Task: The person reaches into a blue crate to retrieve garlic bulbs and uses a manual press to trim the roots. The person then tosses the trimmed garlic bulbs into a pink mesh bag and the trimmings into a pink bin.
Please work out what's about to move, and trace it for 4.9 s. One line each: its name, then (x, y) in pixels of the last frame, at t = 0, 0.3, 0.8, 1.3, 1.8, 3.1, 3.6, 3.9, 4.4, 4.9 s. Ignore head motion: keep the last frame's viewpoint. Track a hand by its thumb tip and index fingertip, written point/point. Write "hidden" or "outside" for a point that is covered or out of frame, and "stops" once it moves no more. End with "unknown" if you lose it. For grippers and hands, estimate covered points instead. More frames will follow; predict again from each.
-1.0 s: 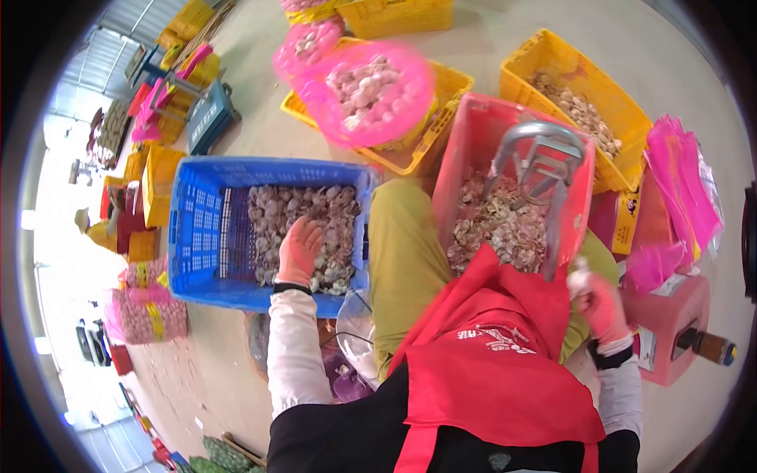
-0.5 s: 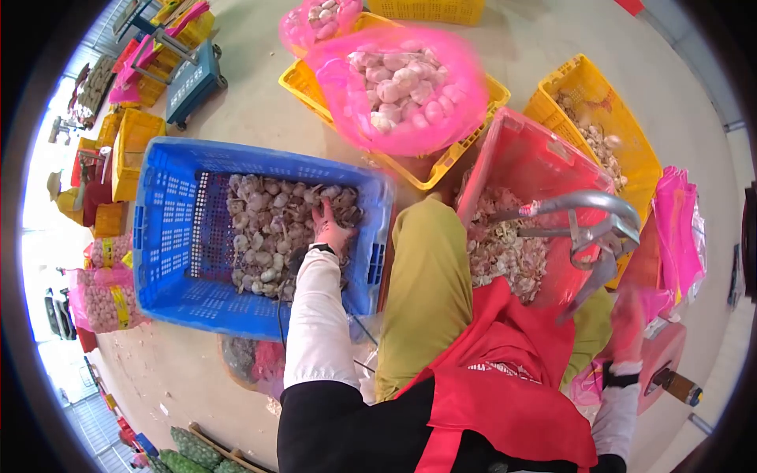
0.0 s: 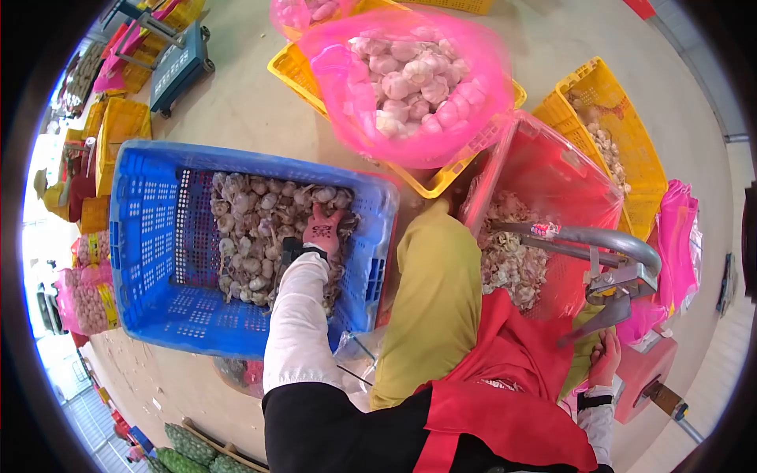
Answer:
garlic bulb with loose skin: hidden hidden hidden hidden hidden hidden (318, 247) (338, 240) (538, 320) (516, 299)
left hand: (328, 233)/(343, 210) (328, 224)/(338, 209) (335, 261)/(346, 222) (330, 251)/(337, 240) (334, 246)/(332, 236) (331, 287)/(329, 250) (321, 240)/(322, 234) (316, 235)/(317, 227) (521, 301)/(529, 287) (344, 249)/(343, 236)
right hand: (610, 334)/(609, 328) (611, 336)/(608, 330) (609, 338)/(608, 332) (606, 336)/(605, 331) (601, 338)/(602, 331) (598, 335)/(600, 327) (597, 334)/(599, 328) (620, 356)/(624, 345) (532, 339)/(559, 311) (524, 306)/(521, 285)

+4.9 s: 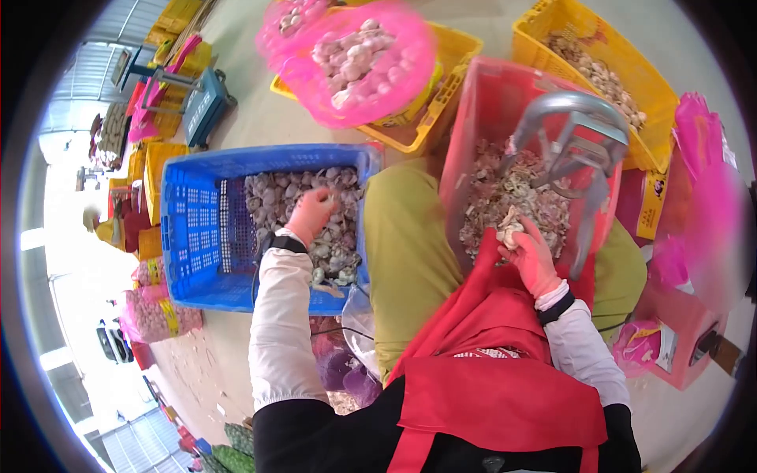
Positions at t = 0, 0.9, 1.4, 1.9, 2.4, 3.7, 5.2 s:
garlic bulb with loose skin: (511, 231) (417, 259) (457, 256) (456, 249) (430, 250) (684, 143) hidden
split garlic bulb: hidden (391, 242) (453, 233) (453, 229) (425, 229) (685, 125) hidden
round white garlic bulb: hidden hidden hidden (340, 221) (325, 228) hidden hidden
left hand: (336, 205)/(337, 196) (392, 255)/(385, 220) (330, 200)/(335, 195) (341, 233)/(332, 217) (330, 241)/(316, 218) (273, 235)/(273, 230) (264, 204)/(265, 203)
right hand: (517, 234)/(517, 217) (425, 268)/(416, 216) (463, 263)/(460, 209) (465, 253)/(457, 214) (446, 268)/(426, 208) (691, 147)/(685, 132) (668, 164)/(662, 145)

